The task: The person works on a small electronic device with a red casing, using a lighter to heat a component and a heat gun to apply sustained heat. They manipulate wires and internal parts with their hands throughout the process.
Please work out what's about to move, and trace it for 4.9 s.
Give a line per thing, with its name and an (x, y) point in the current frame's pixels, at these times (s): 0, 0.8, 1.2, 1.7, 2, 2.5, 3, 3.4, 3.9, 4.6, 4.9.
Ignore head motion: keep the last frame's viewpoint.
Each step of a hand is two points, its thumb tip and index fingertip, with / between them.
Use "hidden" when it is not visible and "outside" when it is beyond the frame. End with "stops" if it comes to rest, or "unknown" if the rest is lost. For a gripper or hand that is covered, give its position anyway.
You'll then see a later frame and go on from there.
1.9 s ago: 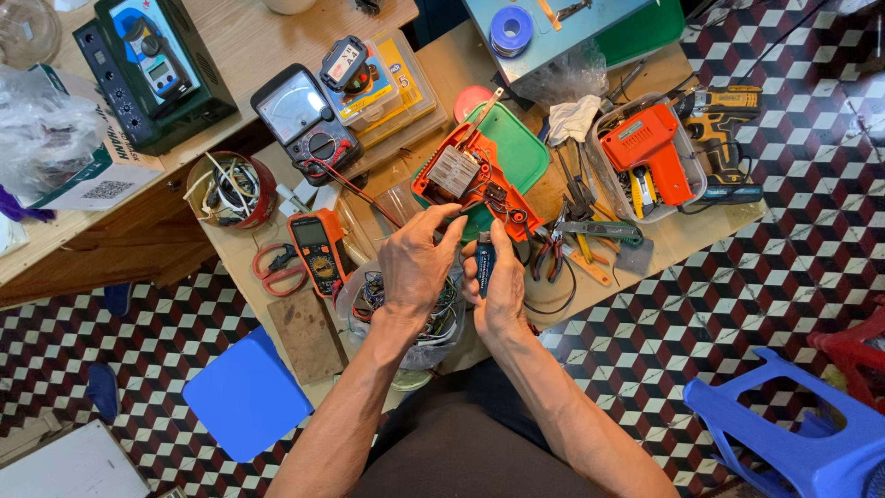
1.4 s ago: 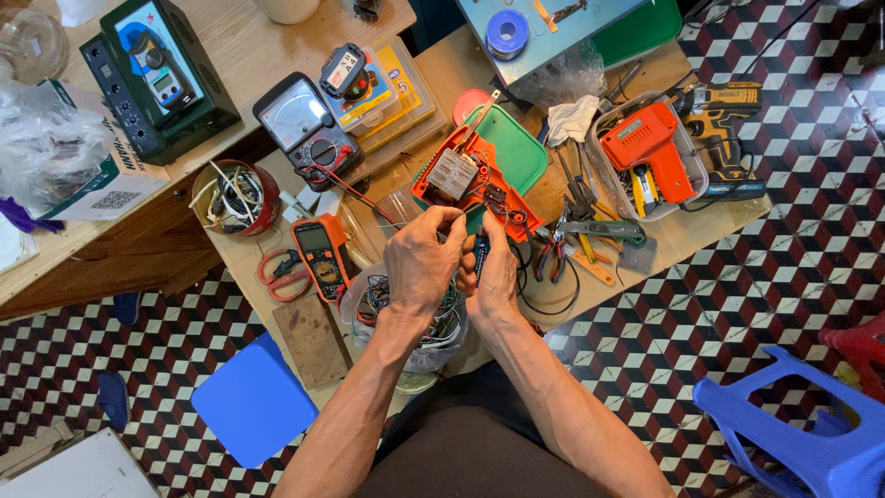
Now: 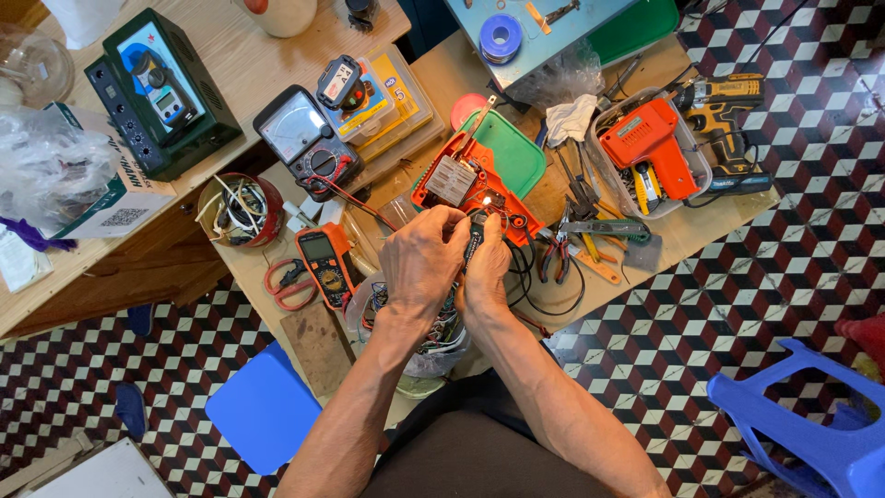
blue lighter: (474, 238) (466, 241) (469, 242) (466, 244) (473, 250) (473, 258) (476, 245) (472, 241) (486, 308) (632, 279) (587, 235)
thin green wire: (470, 212) (457, 221) (455, 223) (457, 226) (458, 225) (457, 233) (463, 239) (460, 238) (445, 239) (444, 210) (458, 197)
left hand: (465, 220)/(458, 221) (456, 229)/(449, 229) (447, 231)/(439, 230) (451, 236)/(447, 233) (450, 238)/(443, 236) (457, 236)/(462, 244) (457, 238)/(475, 254) (452, 242)/(466, 254) (434, 235)/(429, 235) (473, 224)/(467, 209) (447, 202)/(453, 191)
right hand: (501, 217)/(470, 216) (489, 220)/(457, 240) (493, 219)/(457, 239) (488, 221)/(455, 245) (497, 225)/(464, 248) (490, 228)/(465, 255) (498, 223)/(475, 237) (494, 217)/(466, 237) (480, 286)/(471, 302) (625, 271)/(613, 254) (568, 171)/(577, 194)

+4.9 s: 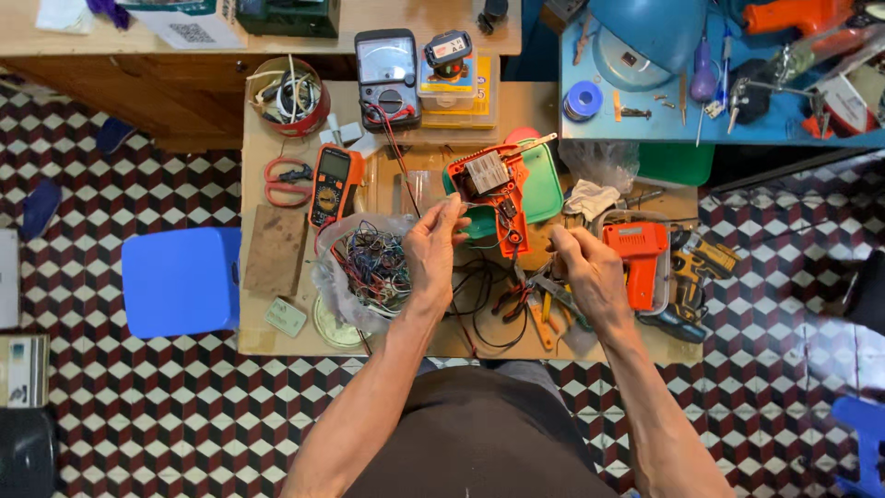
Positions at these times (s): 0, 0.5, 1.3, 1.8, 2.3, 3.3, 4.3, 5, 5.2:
blue lighter: (545, 289) (518, 203) (509, 202) (631, 207) (535, 290) (504, 315) stops
thin green wire: (462, 203) (476, 193) (480, 212) (469, 193) (452, 228) (444, 210) (445, 205) stops
opened red soldering gun: (498, 184) (498, 184) (498, 184) (498, 184) (498, 184) (498, 184) (499, 144) stops
left hand: (453, 201)/(460, 197) (482, 198)/(474, 189) (474, 222)/(468, 215) (475, 208)/(461, 196) (479, 231)/(471, 220) (495, 214)/(494, 208) (469, 209)/(473, 211) (474, 210)/(473, 209) (479, 209)/(475, 207)
right hand: (559, 232)/(554, 255) (521, 177)/(527, 189) (506, 179)/(522, 184) (619, 208)/(613, 196) (536, 289)/(537, 300) (531, 227)/(537, 220) (500, 207)/(504, 194) (515, 205)/(522, 200) (513, 207)/(518, 200)

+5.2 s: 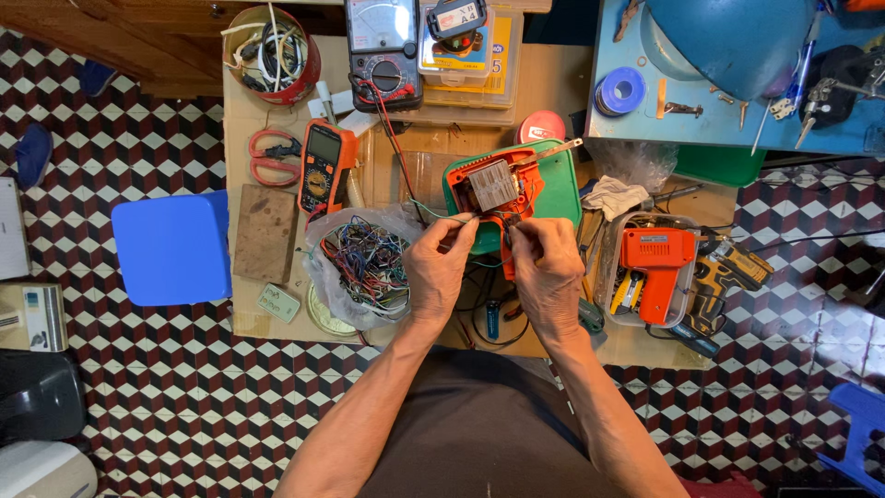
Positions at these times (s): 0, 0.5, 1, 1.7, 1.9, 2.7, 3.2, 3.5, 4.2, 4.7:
thin green wire: (442, 216) (444, 205) (447, 208) (440, 204) (438, 205) (485, 227) (489, 224) (496, 221) (508, 225) (508, 227)
opened red soldering gun: (503, 194) (504, 195) (503, 196) (502, 195) (501, 196) (500, 200) (507, 204) (513, 201) (520, 204) (522, 205)
left hand: (475, 225)/(471, 219) (469, 220)/(464, 213) (457, 205)/(449, 208) (464, 202)/(457, 204) (464, 203)/(455, 203) (463, 239)/(477, 193) (475, 231)/(465, 195) (479, 235)/(478, 226) (484, 238)/(491, 224) (491, 236)/(492, 225)
right hand: (514, 231)/(521, 224) (498, 237)/(499, 217) (499, 238)/(498, 219) (491, 245)/(487, 219) (485, 245)/(484, 222) (485, 250)/(499, 219) (523, 216)/(526, 221) (530, 214)/(536, 221) (550, 210)/(538, 218) (549, 205)/(549, 214)

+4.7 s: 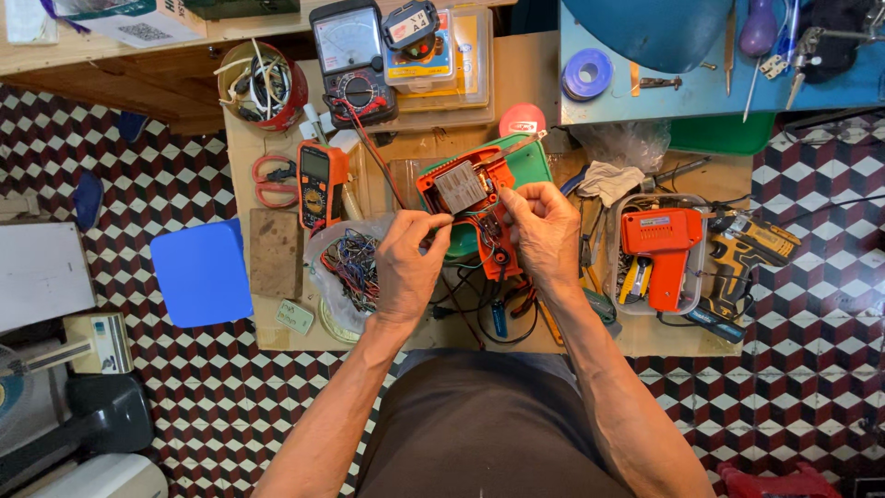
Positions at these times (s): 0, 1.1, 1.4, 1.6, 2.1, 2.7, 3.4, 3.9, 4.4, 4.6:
thin green wire: (466, 219) (480, 214) (464, 212) (445, 216) (435, 217) (436, 212) (447, 211) (451, 214) (438, 212) (446, 215)
opened red soldering gun: (473, 195) (454, 198) stops
left hand: (448, 229)/(447, 218) (459, 218)/(449, 217) (454, 215)/(443, 211) (440, 224)/(416, 209) (422, 226)/(427, 214) (424, 223)/(431, 219) (439, 218)/(443, 215) (436, 214)/(432, 207) (424, 218)/(417, 200) (425, 222)/(424, 211)
right hand: (505, 192)/(509, 202) (523, 193)/(525, 199) (517, 203)/(521, 210) (501, 209)/(507, 214) (447, 199)/(451, 209) (486, 201)/(487, 199) (492, 204)/(494, 200) (494, 208)/(495, 204) stops

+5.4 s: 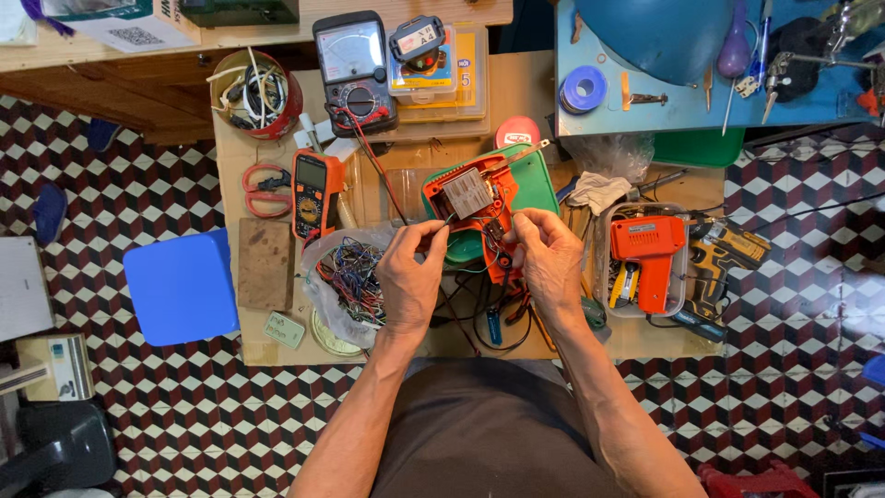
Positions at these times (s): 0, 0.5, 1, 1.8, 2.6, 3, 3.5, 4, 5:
left hand: (446, 233)/(438, 225) (445, 231)/(438, 228) (446, 227)/(440, 223) (442, 231)/(429, 217) (429, 226)/(426, 219) stops
right hand: (520, 217)/(511, 220) (515, 217)/(505, 222) (515, 217)/(505, 222) (513, 215)/(503, 222) (512, 210)/(502, 216) (512, 210)/(500, 215) (508, 199)/(515, 177) (495, 198)/(498, 185) (490, 203)/(492, 199)

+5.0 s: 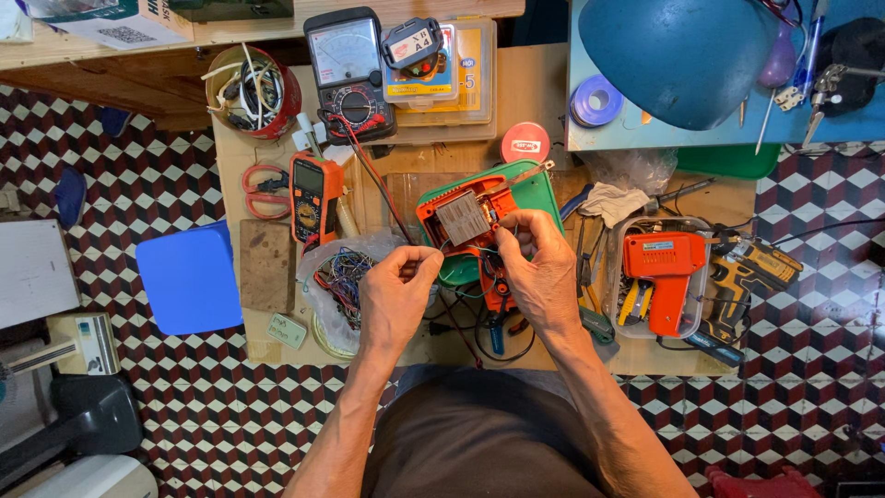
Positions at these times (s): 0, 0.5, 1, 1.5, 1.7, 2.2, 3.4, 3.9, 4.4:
thin green wire: (460, 253) (463, 253) (462, 251) (462, 254) (463, 255) (463, 253) (463, 262) (475, 264) (472, 256)
opened red soldering gun: (476, 224) (477, 226) (477, 225) (478, 226) (478, 226) (478, 225) (484, 226) (490, 236) (489, 237)
left hand: (438, 257)/(437, 255) (442, 253)/(439, 253) (441, 252)/(436, 249) (441, 254)/(435, 254) (441, 259)/(436, 259) (441, 253)/(438, 253) (431, 274)/(431, 267) (460, 276)/(452, 264) (455, 269)/(440, 250)
right hand: (500, 232)/(503, 226) (501, 233)/(504, 226) (501, 234)/(505, 227) (502, 234)/(506, 227) (503, 234)/(507, 228) (501, 234)/(505, 228) (509, 229)/(517, 210) (513, 262)/(508, 243) (505, 274)/(509, 265)

